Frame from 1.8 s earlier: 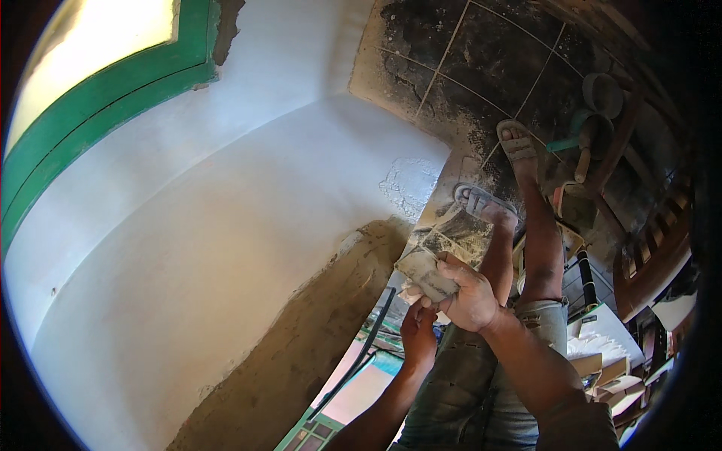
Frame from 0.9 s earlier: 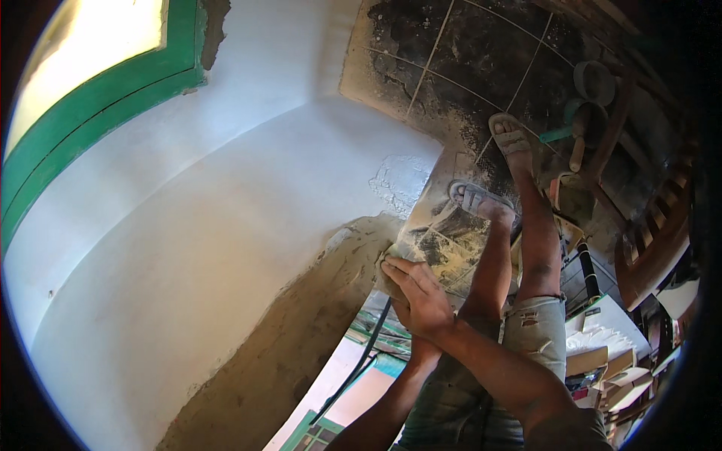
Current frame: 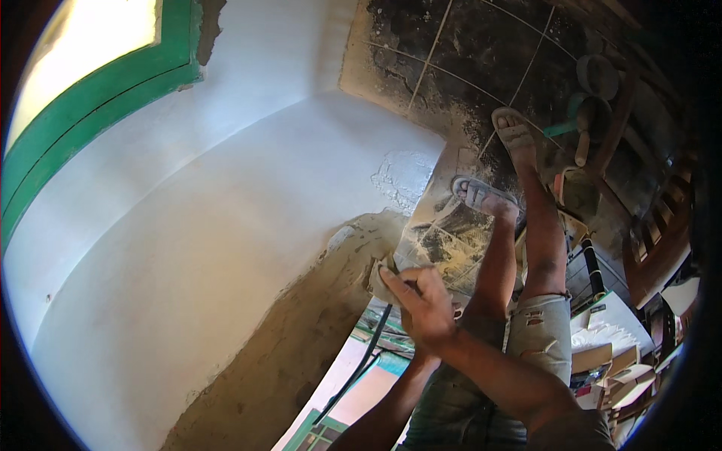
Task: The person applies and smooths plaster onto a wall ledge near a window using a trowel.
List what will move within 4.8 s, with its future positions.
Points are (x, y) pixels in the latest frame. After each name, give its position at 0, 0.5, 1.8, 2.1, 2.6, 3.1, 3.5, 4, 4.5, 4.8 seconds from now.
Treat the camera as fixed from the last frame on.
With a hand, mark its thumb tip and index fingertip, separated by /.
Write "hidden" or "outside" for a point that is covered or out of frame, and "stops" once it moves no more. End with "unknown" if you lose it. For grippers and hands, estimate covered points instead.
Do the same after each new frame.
plaster-stained folded smoothing pad: (385, 283) (385, 287) (381, 278) (424, 279) (434, 283) (384, 283) (379, 280) (374, 285) (359, 299) (361, 296)
left hand: (442, 310)/(442, 301) (443, 305)/(437, 296) (455, 299)/(455, 286) (422, 297)/(427, 283) (409, 285)/(429, 269) (454, 305)/(447, 291) (455, 303)/(452, 290) (448, 300)/(450, 288) (441, 300)/(442, 289) (437, 298)/(443, 288)
right hand: (408, 292)/(387, 269) (410, 292)/(389, 273) (392, 299)/(369, 284) (433, 290)/(426, 262) (439, 291)/(439, 269) (399, 284)/(384, 268) (391, 297)/(372, 285) (392, 297)/(372, 284) (388, 301)/(366, 285) (387, 297)/(369, 278)

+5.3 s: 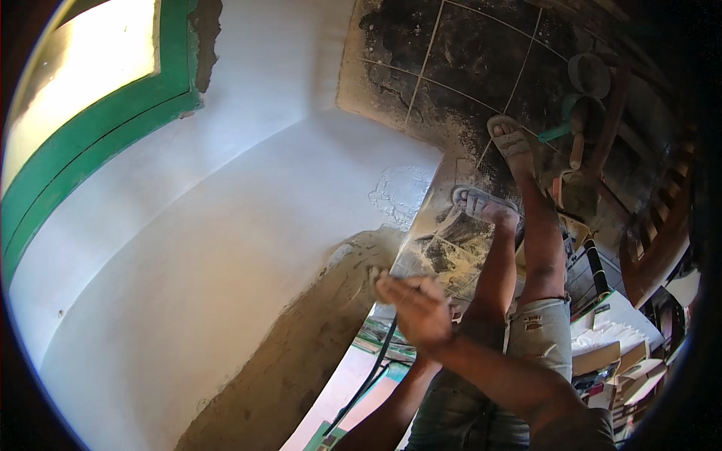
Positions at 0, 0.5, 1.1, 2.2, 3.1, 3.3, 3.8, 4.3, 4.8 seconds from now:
plaster-stained folded smoothing pad: (381, 284) (382, 292) (386, 293) (358, 327) (337, 355) (338, 346) (332, 351) (324, 354) (321, 355)
left hand: (447, 309)/(447, 297) (447, 311)/(445, 299) (450, 316)/(446, 305) (434, 312)/(432, 303) (447, 314)/(445, 304) (452, 316)/(450, 307) (453, 315)/(449, 305) stops
right hand: (398, 305)/(377, 290) (398, 316)/(383, 297) (404, 310)/(389, 288) (371, 356)/(350, 343) (368, 354)/(349, 340) (365, 356)/(347, 343) (355, 363)/(336, 350) (348, 359)/(330, 346) (345, 363)/(325, 350)

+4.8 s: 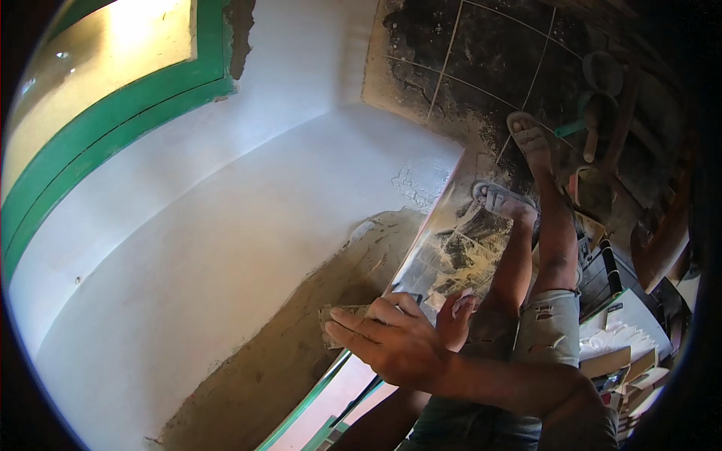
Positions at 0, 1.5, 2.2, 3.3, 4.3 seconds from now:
plaster-stained folded smoothing pad: (338, 322) (385, 279) (391, 269) (354, 293) (345, 289)
right hand: (361, 333)/(343, 318) (402, 293)/(386, 275) (410, 287)/(393, 270) (380, 294)/(359, 278) (373, 279)/(350, 270)

